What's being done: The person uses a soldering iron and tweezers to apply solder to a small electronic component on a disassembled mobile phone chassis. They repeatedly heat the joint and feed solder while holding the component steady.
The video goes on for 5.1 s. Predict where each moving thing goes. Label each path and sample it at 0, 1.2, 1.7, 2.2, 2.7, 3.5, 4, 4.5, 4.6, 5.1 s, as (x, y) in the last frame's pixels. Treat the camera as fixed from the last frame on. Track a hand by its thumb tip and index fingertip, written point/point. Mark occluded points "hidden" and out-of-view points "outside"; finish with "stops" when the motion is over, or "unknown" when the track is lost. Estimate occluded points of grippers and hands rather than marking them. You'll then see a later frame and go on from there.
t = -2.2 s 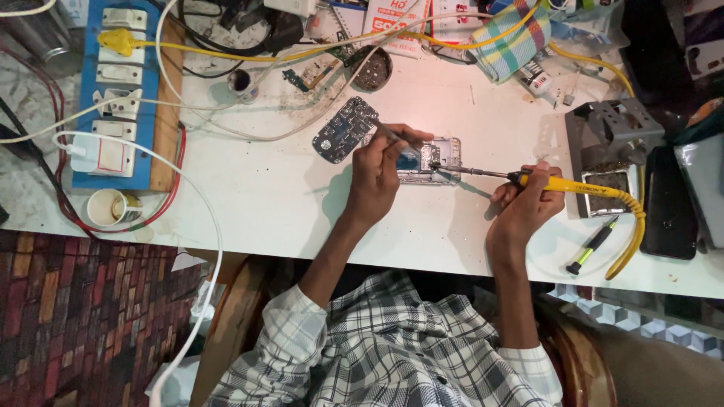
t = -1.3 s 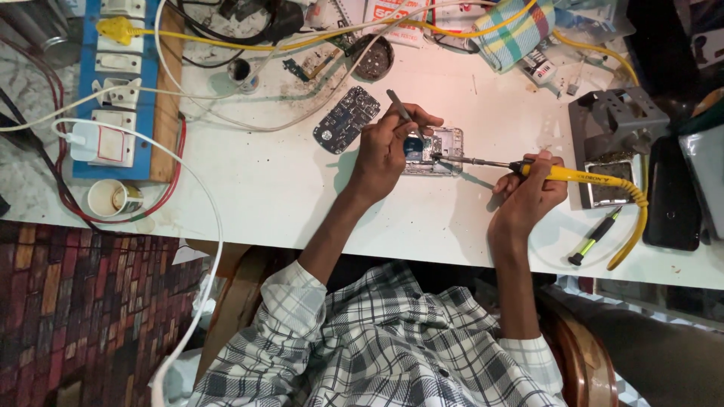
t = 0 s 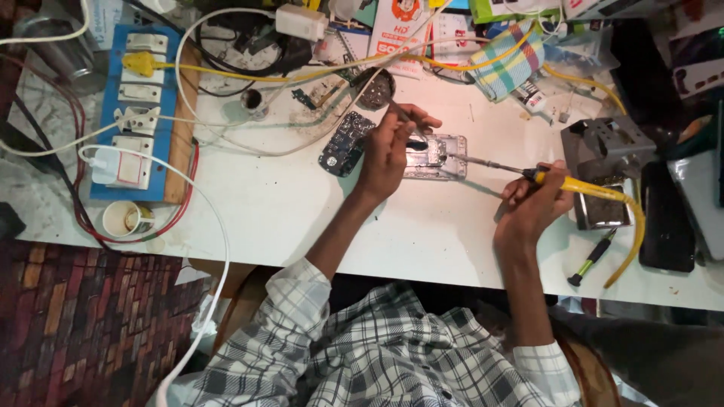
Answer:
yellow soldering iron: (552, 180) (549, 153) (544, 151) (543, 150) (542, 150) (542, 150) (544, 151) (543, 150) (543, 151) (554, 157)
metal tweezers: (407, 121) (414, 116) (418, 116) (420, 118) (425, 122) (426, 125) (423, 123) (424, 120) (427, 121) (430, 128)
left hand: (418, 106)/(431, 105) (424, 112)/(438, 110) (426, 113)/(442, 114) (429, 115)/(444, 116) (432, 120)/(447, 123) (434, 118)/(443, 128) (439, 112)/(447, 129) (436, 120)/(451, 119) (438, 122)/(451, 119) (446, 127)/(450, 132)
right hand: (564, 155)/(542, 163) (564, 125)/(544, 141) (554, 125)/(534, 142) (554, 122)/(534, 140) (553, 122)/(533, 140) (553, 123)/(534, 139) (555, 121)/(537, 138) (554, 125)/(534, 143) (553, 124)/(534, 142) (568, 127)/(548, 142)

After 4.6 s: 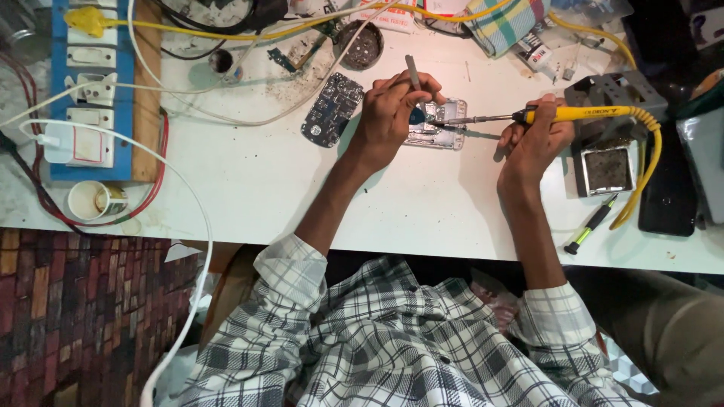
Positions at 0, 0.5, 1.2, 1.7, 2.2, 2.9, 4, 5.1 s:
metal tweezers: (416, 84) (419, 93) (421, 99) (416, 96) (415, 96) (415, 95) (412, 96) (409, 95)
left hand: (429, 85)/(443, 81) (437, 91)/(442, 96) (440, 95)/(445, 99) (436, 94)/(439, 102) (434, 93)/(438, 99) (437, 91)/(441, 97) (431, 93)/(435, 101) (427, 95)/(434, 106)
right hand: (556, 85)/(535, 105) (574, 87)/(550, 106) (561, 86)/(539, 107) (575, 84)/(550, 100) (574, 84)/(548, 101) (574, 83)/(552, 100) stops

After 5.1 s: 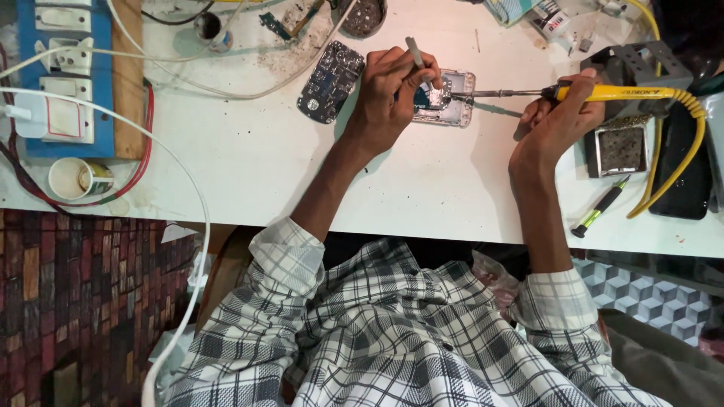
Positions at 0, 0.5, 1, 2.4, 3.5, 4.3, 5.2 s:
yellow soldering iron: (575, 93) (578, 98) (565, 98) (566, 108) (567, 126) stops
metal tweezers: (420, 62) (419, 65) (417, 63) (405, 72) (406, 57) (411, 58) (412, 60)
left hand: (441, 62)/(447, 76) (438, 65)/(445, 79) (437, 58)/(442, 72) (414, 77)/(424, 88) (414, 68)/(424, 77) (421, 67)/(430, 75) (425, 62)/(434, 68)
right hand: (609, 54)/(580, 75) (610, 64)/(586, 78) (592, 62)/(565, 81) (591, 86)/(560, 104) (584, 102)/(559, 123) (584, 100)/(559, 122) (580, 97)/(556, 120)

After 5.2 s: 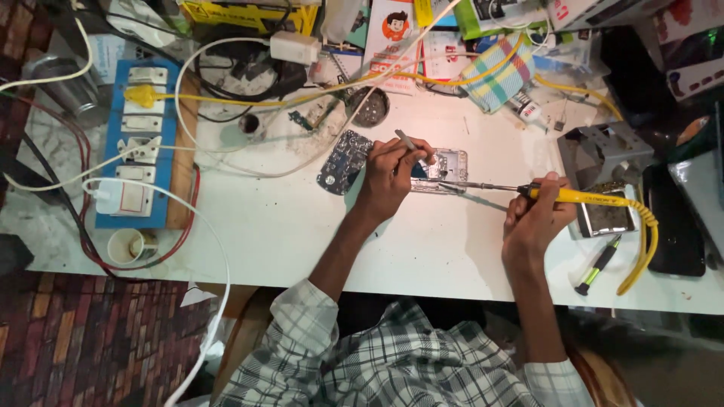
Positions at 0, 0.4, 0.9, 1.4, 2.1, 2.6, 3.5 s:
yellow soldering iron: (547, 193) (549, 195) (549, 192) (551, 195) (554, 197) (561, 200) (555, 193)
right hand: (555, 172)/(539, 190) (560, 176)/(543, 189) (558, 175)/(542, 189) (559, 180)/(542, 191) (564, 178)/(546, 191) (572, 179)/(553, 191) (561, 177)/(542, 188)

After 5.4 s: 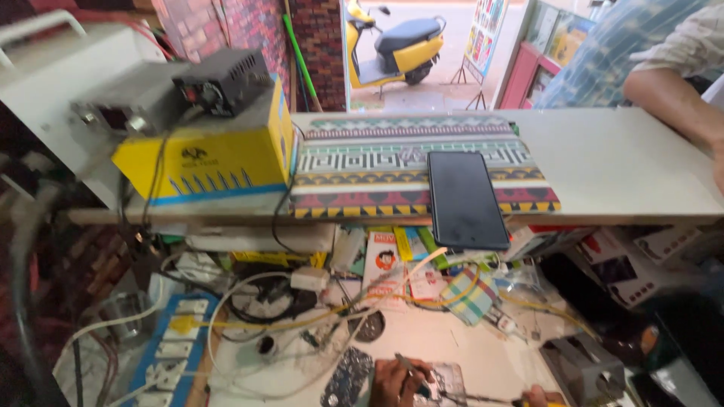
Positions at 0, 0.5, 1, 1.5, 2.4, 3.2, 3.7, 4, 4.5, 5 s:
yellow soldering iron: (541, 404) outside outside outside outside outside outside outside outside outside
metal tweezers: (413, 371) (417, 370) (419, 375) (418, 372) (416, 364) (424, 371) (428, 385) (396, 367) (399, 368) (422, 375)
left hand: (431, 365)/(434, 365) (424, 368)/(429, 373) (425, 380)/(432, 389) outside (426, 359)/(442, 369) (428, 373)/(438, 371) (422, 387)/(438, 384) (395, 363)/(408, 362) (404, 366)/(418, 365) (425, 377)/(437, 373)
right hand: (537, 367)/(532, 383) (538, 368)/(533, 387) (550, 391)/(540, 406) (548, 392)/(539, 406) (548, 390)/(538, 406) (546, 387)/(535, 402) (548, 390)/outside (548, 393)/outside (552, 395)/outside (566, 400)/outside

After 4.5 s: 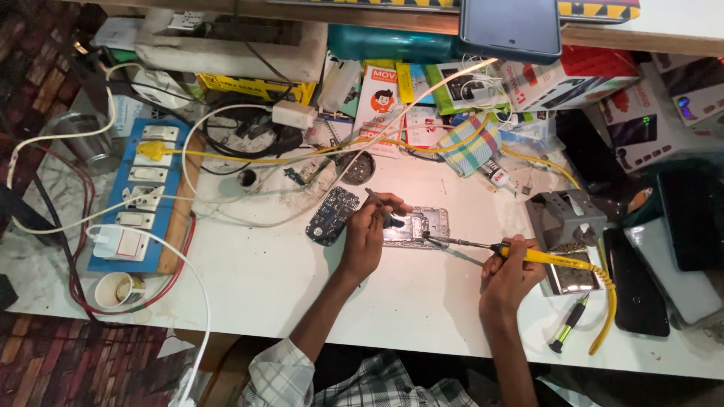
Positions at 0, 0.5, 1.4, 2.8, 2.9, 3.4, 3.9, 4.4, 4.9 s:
metal tweezers: (381, 206) (402, 213) stops
left hand: (386, 204)/(400, 204) (405, 215)/(417, 212) stops

